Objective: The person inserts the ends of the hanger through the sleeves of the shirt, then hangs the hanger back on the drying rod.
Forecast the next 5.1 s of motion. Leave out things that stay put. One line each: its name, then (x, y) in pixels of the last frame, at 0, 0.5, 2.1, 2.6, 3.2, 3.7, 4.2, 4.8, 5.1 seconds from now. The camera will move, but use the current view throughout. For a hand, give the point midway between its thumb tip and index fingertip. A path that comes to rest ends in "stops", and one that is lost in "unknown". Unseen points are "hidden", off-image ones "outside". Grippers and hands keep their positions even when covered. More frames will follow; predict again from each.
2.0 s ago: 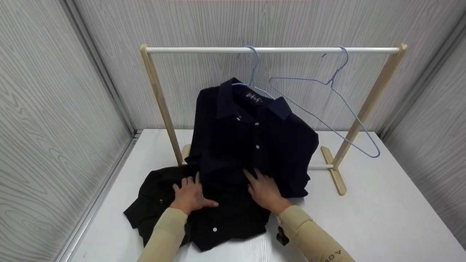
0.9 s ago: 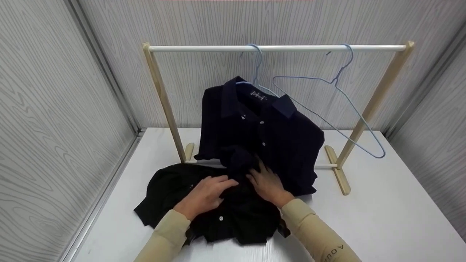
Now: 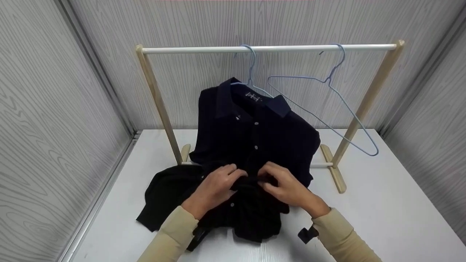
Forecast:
blue wire hanger: (325, 99) (325, 99) (325, 99) (325, 99) (325, 98) (321, 98) (325, 96) (315, 97) (319, 97)
left hand: (239, 176) (239, 177) (217, 175) (217, 176) (217, 177) stops
right hand: (255, 176) (267, 170) unknown

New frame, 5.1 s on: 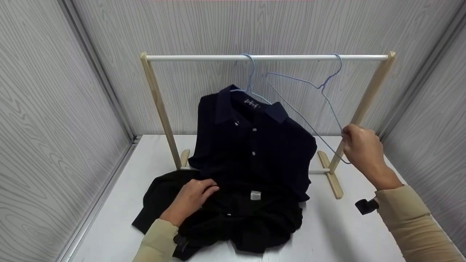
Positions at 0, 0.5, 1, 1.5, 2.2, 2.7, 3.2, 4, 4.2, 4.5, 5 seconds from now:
blue wire hanger: (315, 104) (318, 100) (326, 104) (329, 112) (328, 120) (305, 145) (297, 162) (292, 174) (294, 176) (287, 179) (270, 186)
left hand: (215, 185) (215, 186) (213, 186) (213, 186) (213, 184) (213, 181) (214, 178) (219, 168) (219, 167) (226, 168) (238, 173)
right hand: (339, 130) (346, 129) (353, 134) (359, 144) (358, 148) (344, 159) (338, 169) (334, 178) (335, 180) (328, 185) (310, 189)

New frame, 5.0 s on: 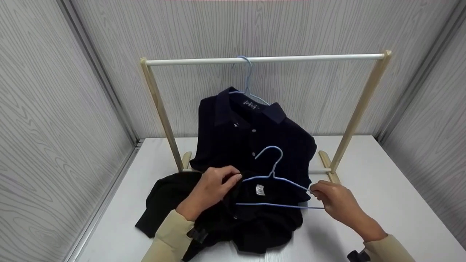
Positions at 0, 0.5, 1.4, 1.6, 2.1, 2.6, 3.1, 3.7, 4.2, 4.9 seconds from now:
black button-up shirt: (229, 213) (228, 214) (228, 213) (227, 212) (228, 211) (229, 208) (231, 206) (235, 203) (239, 201) (241, 198)
blue wire hanger: (271, 186) (255, 191) (247, 189) (241, 186) (237, 184) (233, 181) (230, 175) (245, 178) (255, 176) (256, 167)
left hand: (237, 173) (244, 178) (236, 175) (229, 172) (226, 168) (220, 166) (217, 164) (232, 165) (242, 162) (241, 153)
right hand: (310, 189) (294, 193) unknown

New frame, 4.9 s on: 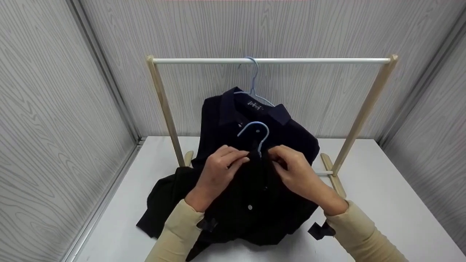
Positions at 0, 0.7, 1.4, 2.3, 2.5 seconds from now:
black button-up shirt: (243, 198) (244, 188) (245, 184) (243, 179) (242, 177)
blue wire hanger: (259, 167) (263, 145) (257, 139) (261, 130) (261, 128)
left hand: (245, 153) (223, 136) (223, 132) (228, 114) (227, 100)
right hand: (265, 156) (276, 133) (288, 133) (293, 126) (293, 124)

